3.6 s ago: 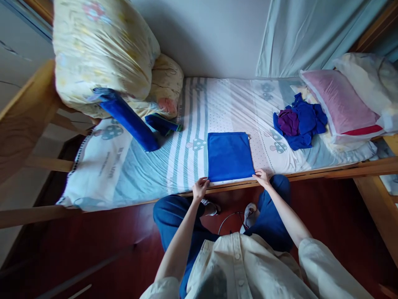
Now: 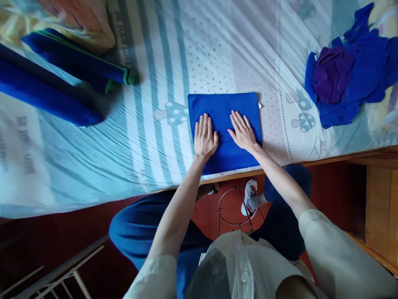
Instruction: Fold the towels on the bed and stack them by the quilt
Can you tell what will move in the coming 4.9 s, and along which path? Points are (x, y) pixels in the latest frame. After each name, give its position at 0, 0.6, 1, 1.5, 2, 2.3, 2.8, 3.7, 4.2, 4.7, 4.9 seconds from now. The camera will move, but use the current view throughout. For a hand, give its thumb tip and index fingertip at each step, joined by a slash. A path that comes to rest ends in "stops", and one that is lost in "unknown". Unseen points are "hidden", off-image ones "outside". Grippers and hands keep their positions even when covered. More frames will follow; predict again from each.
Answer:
blue towel: (225, 132) (225, 132) (225, 132) (230, 134) (231, 134) (231, 143) (230, 137) stops
left hand: (217, 130)/(210, 114) (217, 158)/(209, 144) (209, 171)/(201, 157) (201, 172)/(200, 169) (202, 172)/(200, 167) (200, 180)/(203, 177) (202, 174)/(201, 170) (199, 163)/(200, 164) (199, 161)/(200, 163) (200, 159)/(200, 161) (199, 160)/(198, 159)
right hand: (231, 125)/(233, 108) (240, 150)/(243, 135) (258, 160)/(260, 147) (265, 162)/(266, 160) (263, 162)/(264, 161) (263, 172)/(261, 171) (261, 163)/(261, 161) (259, 153)/(260, 157) (259, 152)/(260, 156) (257, 151)/(258, 153) (259, 150)/(259, 148)

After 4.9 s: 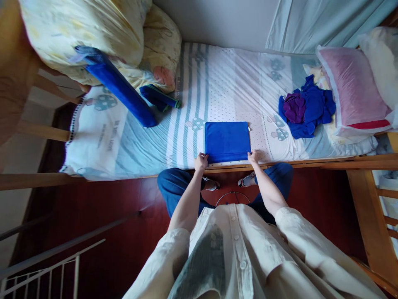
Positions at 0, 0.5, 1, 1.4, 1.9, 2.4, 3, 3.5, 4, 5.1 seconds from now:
left hand: (206, 155)/(205, 155) (213, 163)/(215, 154) (212, 158)/(216, 154) (212, 163)/(216, 161) (209, 159)/(210, 155) (206, 153)/(205, 154) (206, 156)/(205, 158) (207, 156)/(205, 159) (207, 157)/(205, 159) (211, 162)/(214, 152)
right hand: (248, 152)/(250, 152) (246, 160)/(243, 153) (244, 156)/(242, 152) (247, 161)/(243, 158) (247, 156)/(245, 153) (247, 151)/(252, 155) (246, 151)/(252, 156) unknown

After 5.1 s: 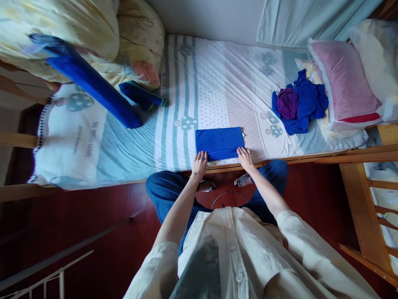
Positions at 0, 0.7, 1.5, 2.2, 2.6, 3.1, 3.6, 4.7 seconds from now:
blue towel: (220, 144) (221, 151) (220, 146) (220, 149) (220, 149) (221, 148) (220, 149) (221, 156)
left hand: (204, 162)/(206, 152) (202, 168)/(208, 159) (199, 155)/(198, 156) (197, 156)/(197, 158) (198, 155)/(196, 157) (198, 156)/(195, 156) (206, 163)/(204, 151) (203, 168)/(207, 158)
right hand: (241, 155)/(235, 148) (243, 161)/(237, 156) (241, 148)/(242, 151) (241, 149)/(245, 155) (241, 149)/(244, 153) (240, 149)/(243, 153) (237, 157)/(235, 149) (242, 162)/(237, 156)

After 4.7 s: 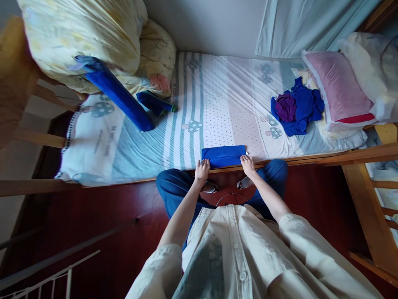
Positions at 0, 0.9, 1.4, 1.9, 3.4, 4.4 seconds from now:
blue towel: (224, 156) (223, 153) (223, 154) (223, 153) (130, 112) (129, 110)
left hand: (207, 167)/(211, 159) (202, 153)/(201, 154) (201, 155)/(200, 155) (205, 154)/(201, 154) (157, 130)/(149, 128) (150, 127)/(143, 124)
right hand: (244, 162)/(239, 157) (241, 149)/(244, 152) (242, 150)/(244, 153) (244, 150)/(242, 146) (89, 103)/(106, 101) (100, 104)/(113, 97)

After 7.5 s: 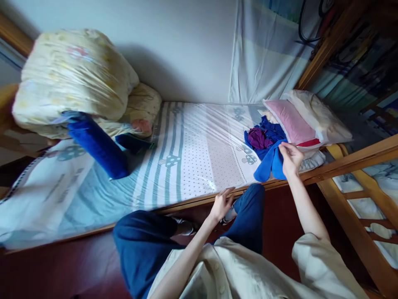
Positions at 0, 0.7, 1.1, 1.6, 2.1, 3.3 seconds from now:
blue towel: (271, 162) (212, 197) (235, 201) (218, 189) (176, 221) (167, 229)
left hand: (233, 193)/(236, 189) (233, 186)/(238, 181) (232, 193)/(239, 189) (168, 197)/(177, 189) (78, 234)/(92, 220) outside/(27, 278)
right hand: (279, 144)/(279, 142) (238, 186)/(235, 183) (245, 186)/(242, 190) (261, 181)/(255, 181) (246, 221)/(248, 222) (273, 193)/(269, 194)

